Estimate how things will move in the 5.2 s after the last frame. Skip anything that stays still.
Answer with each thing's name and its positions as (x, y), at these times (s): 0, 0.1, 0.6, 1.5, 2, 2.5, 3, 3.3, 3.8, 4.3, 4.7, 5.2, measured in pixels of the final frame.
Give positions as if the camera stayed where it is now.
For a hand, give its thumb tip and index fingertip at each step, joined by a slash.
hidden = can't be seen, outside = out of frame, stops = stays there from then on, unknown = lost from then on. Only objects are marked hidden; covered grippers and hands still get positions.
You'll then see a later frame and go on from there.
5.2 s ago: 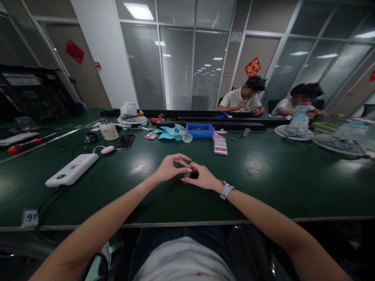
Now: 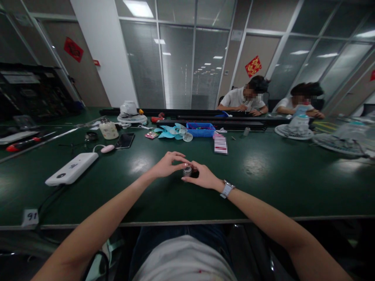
left hand: (187, 165)/(190, 164) (189, 169)/(191, 167) (190, 167)/(189, 168) (149, 154)/(147, 154) (151, 157)/(151, 154) (188, 162)/(187, 154) (189, 166)/(190, 160) (190, 166)/(187, 162) (191, 169)/(187, 164) (188, 165)/(186, 164) (189, 167)/(188, 163) (190, 173)/(192, 160)

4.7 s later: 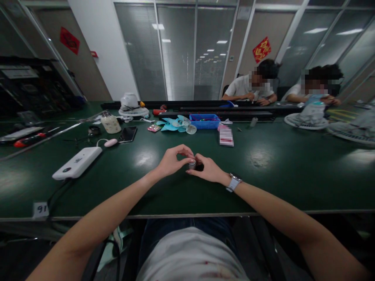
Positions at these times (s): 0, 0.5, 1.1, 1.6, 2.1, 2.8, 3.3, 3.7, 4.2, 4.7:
left hand: (194, 160)/(193, 156) (195, 166)/(197, 153) (195, 165)/(198, 152) (195, 166)/(197, 150) (195, 166)/(195, 149) (194, 160)/(193, 152) (194, 162)/(196, 147) (193, 159)/(195, 149) (196, 162)/(196, 154) (198, 164)/(198, 148)

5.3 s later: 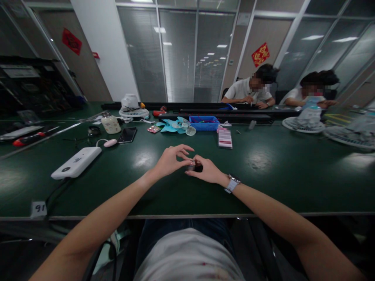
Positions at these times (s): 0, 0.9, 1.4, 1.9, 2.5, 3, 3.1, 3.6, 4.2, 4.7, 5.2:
right hand: (187, 174)/(192, 167) (187, 174)/(192, 166) (187, 174)/(190, 165) (187, 175)/(185, 158) (187, 174)/(192, 166) stops

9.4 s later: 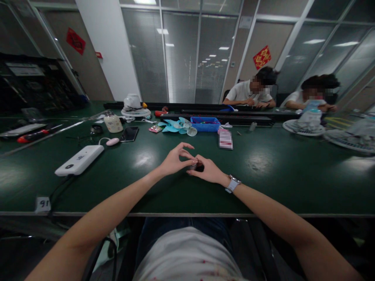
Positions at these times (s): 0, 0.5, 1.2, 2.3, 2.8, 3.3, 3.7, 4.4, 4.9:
left hand: (196, 163)/(193, 149) (195, 163)/(194, 147) (197, 163)/(195, 149) (195, 163)/(192, 147) (197, 163)/(195, 144) (196, 163)/(195, 141) (197, 163)/(195, 142) (195, 163)/(194, 144) (196, 162)/(194, 150)

